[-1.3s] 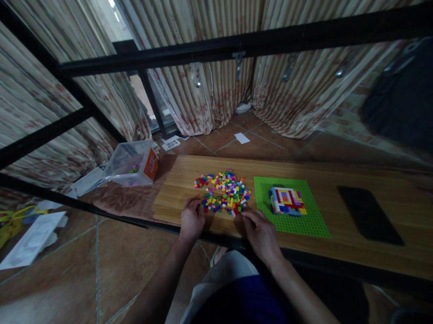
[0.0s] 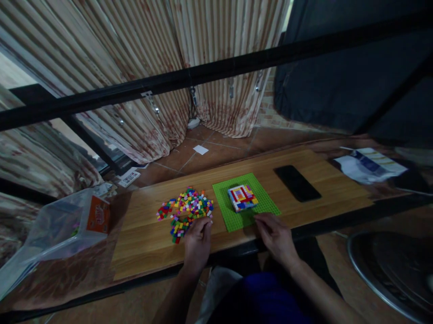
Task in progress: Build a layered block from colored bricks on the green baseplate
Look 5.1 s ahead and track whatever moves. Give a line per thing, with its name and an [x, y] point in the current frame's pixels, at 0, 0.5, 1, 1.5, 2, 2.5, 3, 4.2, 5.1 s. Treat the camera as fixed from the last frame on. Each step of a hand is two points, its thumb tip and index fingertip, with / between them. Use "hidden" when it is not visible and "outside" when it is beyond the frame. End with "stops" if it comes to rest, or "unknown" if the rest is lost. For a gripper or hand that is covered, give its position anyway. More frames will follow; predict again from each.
small pale brick: [209, 221] [235, 205] [239, 205] [240, 203] hidden hidden hidden hidden hidden
left hand: [209, 224]/[213, 222] [235, 208]/[237, 206] [241, 208]/[244, 207] [241, 207]/[243, 212] [240, 210]/[242, 211] [241, 211]/[243, 211] [204, 228]/[206, 219] [196, 219]/[196, 214] unknown
right hand: [259, 222]/[254, 219] [276, 209]/[272, 205] stops

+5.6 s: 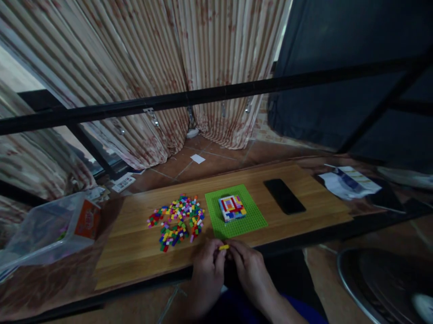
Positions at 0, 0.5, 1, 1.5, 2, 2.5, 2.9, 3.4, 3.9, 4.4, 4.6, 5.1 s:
small yellow brick: [227, 247] [233, 237] [246, 234] [247, 225] [237, 212] [236, 211] [237, 210] hidden hidden hidden hidden hidden
small yellow brick: [224, 247] [229, 239] [208, 238] [200, 237] [200, 237] [200, 237] [201, 238] [201, 238] [200, 237] [198, 237] [203, 232] [241, 216]
small yellow brick: [221, 248] [226, 240] [205, 239] [196, 238] stops
left hand: [224, 249]/[227, 252] [227, 243]/[228, 240] [208, 240]/[208, 238] [198, 241]/[199, 238] stops
right hand: [231, 247]/[220, 243] [235, 241]/[231, 237] [244, 236]/[242, 230] [247, 226]/[247, 224] [239, 214]/[235, 213] [239, 212]/[233, 211] [239, 210]/[237, 207] [239, 210]/[237, 207] [205, 238]/[198, 230] [201, 239]/[194, 236] [208, 237]/[202, 232] [242, 219]/[240, 217]

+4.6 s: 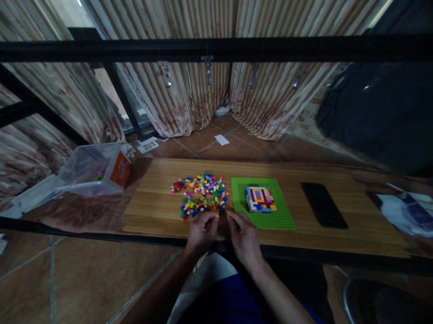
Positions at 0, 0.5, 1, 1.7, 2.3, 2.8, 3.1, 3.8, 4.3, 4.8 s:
small yellow brick: [226, 212] [270, 210] [265, 206] [267, 205] [269, 203] hidden hidden hidden hidden hidden
left hand: [217, 220]/[219, 217] [218, 220]/[219, 216] [218, 219]/[220, 216] [218, 220]/[221, 216] [218, 220]/[221, 216] [219, 220]/[223, 217] [212, 215]/[216, 211] [194, 203]/[200, 198] [195, 203]/[199, 203] [199, 200]/[201, 198]
right hand: [231, 219]/[224, 212] [272, 213]/[268, 210] [268, 210]/[264, 206] [270, 210]/[267, 205] [271, 206]/[269, 202] [270, 206]/[268, 201] [269, 211]/[267, 206] [267, 225]/[264, 221] [265, 228]/[263, 224] [264, 228]/[259, 224]

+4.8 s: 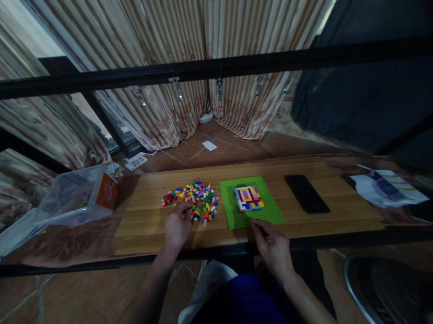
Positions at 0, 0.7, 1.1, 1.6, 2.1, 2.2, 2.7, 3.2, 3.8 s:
small green brick: hidden [216, 219] [207, 220] [221, 222] [257, 203] [256, 202] [255, 203] [255, 204] hidden
left hand: [191, 210]/[193, 207] [218, 222]/[216, 216] [208, 222]/[205, 216] [220, 223]/[219, 217] [233, 225]/[231, 221] [229, 225]/[227, 223] [225, 226]/[224, 223] [226, 227]/[225, 225] [212, 220]/[214, 216]
right hand: [254, 226]/[250, 223] [219, 221]/[217, 226] [218, 217]/[213, 220] [224, 227]/[216, 221] [261, 206]/[255, 202] [260, 205]/[254, 202] [258, 206]/[256, 201] [257, 207]/[254, 206] [260, 214]/[256, 208]

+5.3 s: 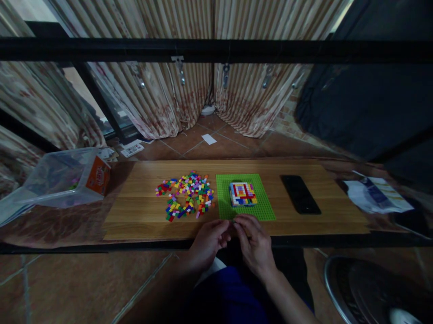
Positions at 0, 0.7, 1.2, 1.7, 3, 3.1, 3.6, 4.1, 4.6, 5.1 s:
small green brick: [232, 221] [251, 196] [251, 196] hidden hidden hidden hidden hidden hidden hidden
small dark green brick: hidden hidden hidden hidden hidden hidden [228, 225] [232, 229] [252, 202] [253, 199]
left hand: [230, 221]/[232, 227] [206, 219]/[207, 221] [205, 220]/[207, 221] [206, 220]/[207, 222] [194, 201]/[198, 200] [194, 200]/[197, 200] [226, 228]/[227, 225] [233, 233]/[231, 224] [216, 223]/[217, 219] [216, 224]/[218, 221]
right hand: [240, 225]/[234, 220] [253, 199]/[250, 199] [254, 198]/[249, 199] [251, 198]/[252, 197] [262, 211]/[260, 209] [261, 213]/[260, 211] [233, 230]/[227, 223] [236, 232]/[230, 227] [255, 205]/[251, 203] [255, 202]/[250, 201]

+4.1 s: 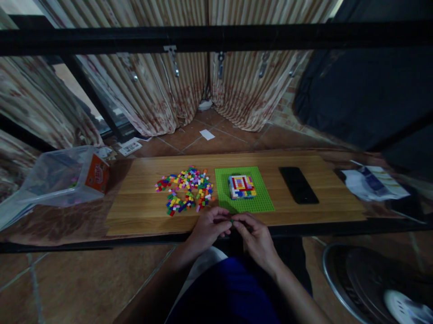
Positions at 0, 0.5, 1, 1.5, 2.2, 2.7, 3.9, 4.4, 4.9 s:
green baseplate with layered brick block: [243, 189] [243, 189] [243, 189] [243, 189] [243, 189] [243, 189] [240, 190] [253, 195] [242, 192]
small dark green brick: [231, 221] [251, 194] [251, 191] [252, 191] hidden hidden hidden hidden hidden
left hand: [232, 224]/[230, 216] [216, 216]/[217, 212] [216, 217]/[218, 214] [215, 217]/[217, 214] [215, 217]/[217, 214] [215, 217]/[218, 214] [212, 219]/[215, 218] [210, 220]/[213, 218] [200, 221]/[205, 216]
right hand: [236, 223]/[229, 219] [254, 196]/[250, 195] [254, 193]/[249, 193] [255, 193]/[249, 193] [254, 195]/[247, 195] [253, 195]/[252, 190] [236, 200]/[233, 175] [244, 194]/[257, 179] [227, 185]/[242, 174]

